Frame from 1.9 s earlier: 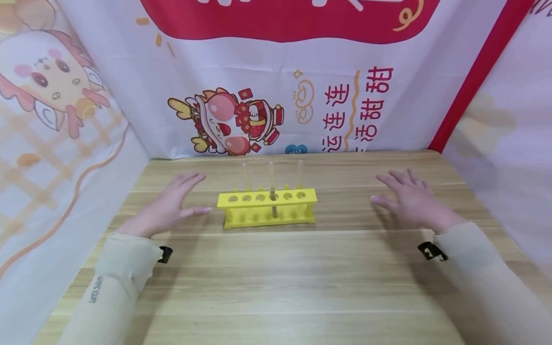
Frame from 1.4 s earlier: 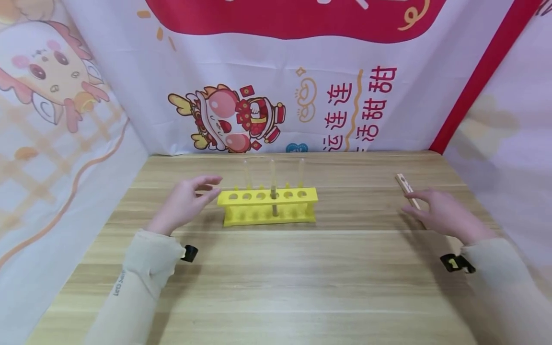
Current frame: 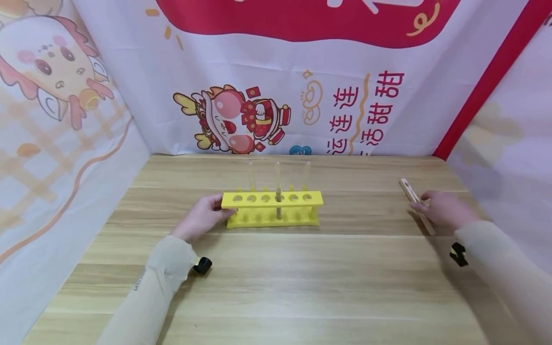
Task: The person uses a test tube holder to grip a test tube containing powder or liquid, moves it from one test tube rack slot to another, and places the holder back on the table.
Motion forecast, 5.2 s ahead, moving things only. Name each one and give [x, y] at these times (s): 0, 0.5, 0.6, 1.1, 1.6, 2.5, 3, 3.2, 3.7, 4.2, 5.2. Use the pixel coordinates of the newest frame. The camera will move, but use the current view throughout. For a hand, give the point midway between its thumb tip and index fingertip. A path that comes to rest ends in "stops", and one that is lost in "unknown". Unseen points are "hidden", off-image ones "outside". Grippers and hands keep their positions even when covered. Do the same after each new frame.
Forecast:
wooden test tube holder: [417, 204] [414, 200] [415, 198] [410, 188] [370, 194] [297, 176] [297, 176] [298, 176] [299, 187] [299, 195] [303, 180]
glass test tube with brown powder: [279, 192] [279, 192] [279, 192] [279, 192] [279, 192] [279, 192] [279, 192] [279, 192] [279, 192] [279, 191] [282, 176]
right hand: [410, 205] [414, 207] [416, 204] [410, 197] [374, 204] [306, 185] [305, 184] [304, 186] [304, 194] [304, 201] [304, 186]

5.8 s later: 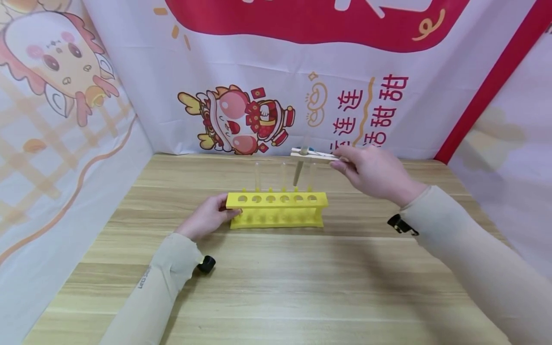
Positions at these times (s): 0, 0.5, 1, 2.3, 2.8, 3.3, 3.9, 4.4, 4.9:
wooden test tube holder: [329, 157] [344, 161] [348, 165] [337, 186] [334, 195] stops
glass test tube with brown powder: [302, 158] [317, 162] [321, 166] [314, 188] [311, 192] stops
right hand: [326, 166] [345, 171] [346, 174] [336, 193] [333, 200] stops

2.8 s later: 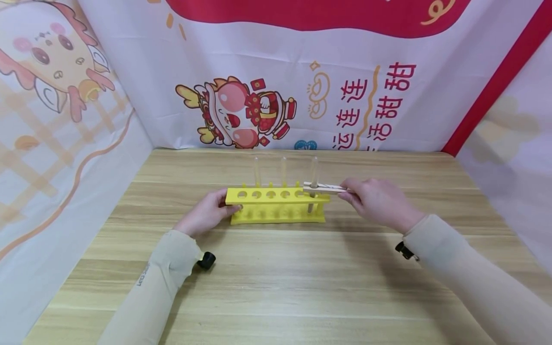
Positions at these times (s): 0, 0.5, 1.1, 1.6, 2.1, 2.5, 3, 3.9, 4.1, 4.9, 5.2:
wooden test tube holder: [336, 190] [336, 191] [335, 192] [335, 193] [337, 191] [341, 181] [351, 162] [377, 154] [384, 154] [401, 166] [413, 170]
right hand: [335, 195] [335, 197] [336, 199] [335, 201] [337, 198] [341, 190] [352, 171] [371, 161] [377, 160] [395, 170] [404, 174]

